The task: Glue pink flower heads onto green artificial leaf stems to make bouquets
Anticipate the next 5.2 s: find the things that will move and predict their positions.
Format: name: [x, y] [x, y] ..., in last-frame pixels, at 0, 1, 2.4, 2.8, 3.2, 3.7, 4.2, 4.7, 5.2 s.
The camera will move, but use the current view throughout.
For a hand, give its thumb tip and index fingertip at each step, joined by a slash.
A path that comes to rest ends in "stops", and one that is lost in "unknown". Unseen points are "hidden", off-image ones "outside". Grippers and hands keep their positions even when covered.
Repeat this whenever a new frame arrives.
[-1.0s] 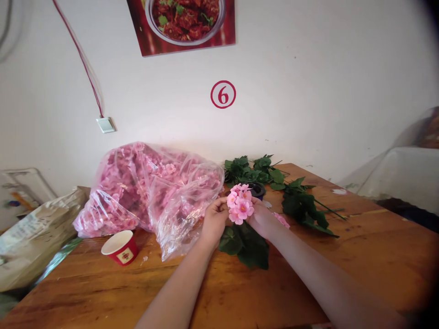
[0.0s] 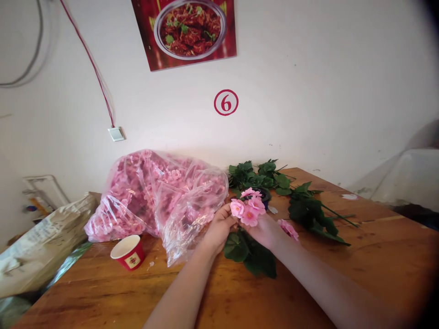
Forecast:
pink flower head cluster: [248, 208] [242, 210] [234, 217] [231, 216] [233, 219] [233, 221] [232, 222] [231, 222] [236, 226]
left hand: [243, 215]/[242, 210] [248, 223]/[242, 205] [237, 218]/[236, 221] [241, 219]/[239, 220] [240, 219]/[241, 224] [241, 219]/[238, 227] [237, 222]/[238, 230] [234, 223]/[235, 229] [236, 226]/[237, 231]
right hand: [244, 204]/[241, 206] [242, 207]/[239, 197] [241, 207]/[239, 213] [239, 214]/[239, 218] [239, 220]/[234, 213] [243, 217]/[238, 220] [240, 221]/[231, 225] [231, 224]/[231, 229] [235, 226]/[232, 213]

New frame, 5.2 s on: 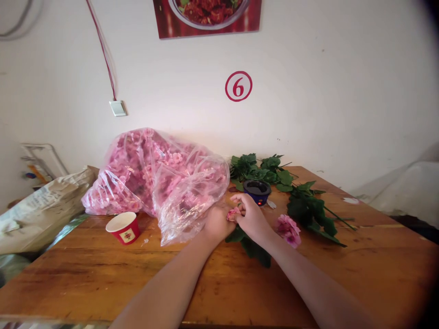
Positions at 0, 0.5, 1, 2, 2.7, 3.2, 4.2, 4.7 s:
pink flower head cluster: [233, 214] [230, 214] [230, 209] [274, 182] [278, 179] [286, 176] [283, 178] [277, 182]
green leaf stem with a pink bloom: [252, 246] [252, 246] [252, 246] [268, 229] [274, 235] [271, 217] [267, 225] [269, 227]
left hand: [233, 214]/[233, 219] [235, 214]/[230, 219] [234, 213]/[235, 219] [260, 230]/[260, 229] [256, 232]/[246, 220] [251, 219]/[247, 213] [241, 216]/[242, 221] [257, 233]/[253, 219]
right hand: [232, 214]/[231, 201] [225, 222]/[231, 211] [229, 209]/[233, 213] [269, 184]/[281, 190] [278, 174]/[285, 185] [289, 171]/[291, 180] [286, 172]/[292, 185] [278, 176]/[286, 187]

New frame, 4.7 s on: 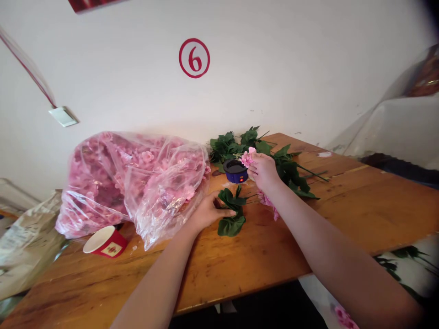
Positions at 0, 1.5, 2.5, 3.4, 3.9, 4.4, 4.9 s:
pink flower head cluster: [248, 158] [237, 168] [235, 168] stops
left hand: [236, 213]/[233, 200] [232, 209]/[234, 212] unknown
right hand: [248, 152]/[257, 161] [235, 160]/[246, 168] [233, 160]/[244, 168] stops

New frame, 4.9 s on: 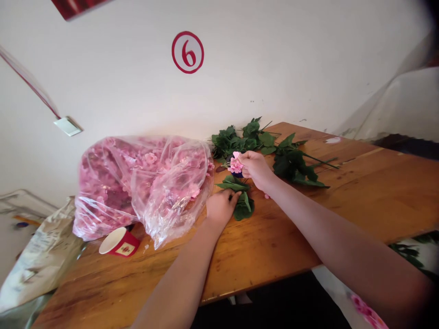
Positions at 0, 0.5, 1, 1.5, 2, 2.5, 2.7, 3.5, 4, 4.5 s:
pink flower head cluster: [236, 164] [236, 162] [235, 163] [234, 164] [234, 164] [234, 166] [237, 160] [227, 157] [230, 159] [242, 176]
green leaf stem with a pink bloom: [239, 198] [242, 203] [245, 206] [246, 209] [243, 200] [237, 204] [238, 211] [235, 209] stops
left hand: [240, 193]/[234, 198] [241, 196]/[236, 204] [247, 204]/[239, 207] [245, 210]/[245, 211] [240, 197]/[240, 202] [239, 199]/[241, 201] [241, 203]/[238, 208] [238, 202]/[236, 204] stops
right hand: [235, 156]/[245, 161] [235, 154]/[244, 160] [234, 155]/[242, 160] [234, 156]/[242, 161] [234, 156]/[243, 162] [234, 158]/[240, 164] [235, 151]/[241, 158] [223, 158]/[229, 161] [224, 158]/[232, 159] [238, 172]/[249, 171]

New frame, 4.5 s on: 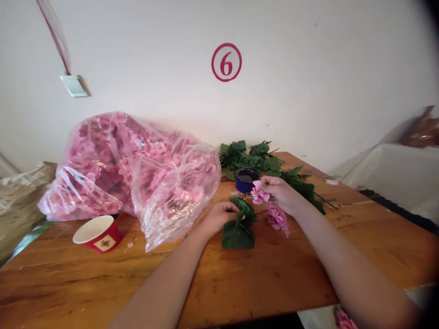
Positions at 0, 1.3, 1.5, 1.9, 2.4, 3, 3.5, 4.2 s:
pink flower head cluster: [259, 193] [261, 196] [261, 196] [260, 197] [258, 194] [257, 198] [251, 203] [248, 204]
right hand: [258, 187]/[266, 190] [257, 187]/[264, 192] [257, 188]/[264, 192] [257, 188]/[263, 193] [254, 190]/[257, 194] [257, 201]/[257, 205] [254, 204]/[251, 210] [249, 205]/[249, 211]

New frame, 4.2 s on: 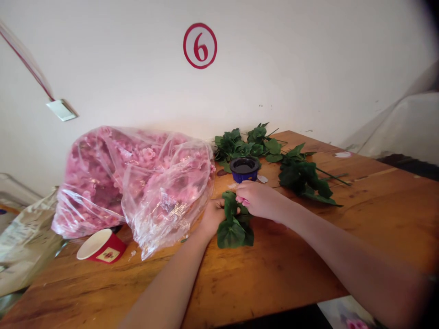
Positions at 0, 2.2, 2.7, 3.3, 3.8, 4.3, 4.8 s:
pink flower head cluster: [241, 198] [219, 170] [231, 168] [245, 167] [240, 169] stops
green leaf stem with a pink bloom: [235, 222] [223, 206] [238, 196] [232, 198] [236, 204] [228, 207] [220, 197]
right hand: [243, 199]/[243, 206] [233, 191]/[231, 186] [240, 180]/[243, 184] [237, 182]/[242, 188] [235, 184]/[241, 195] [232, 189]/[232, 193] [232, 188]/[232, 194]

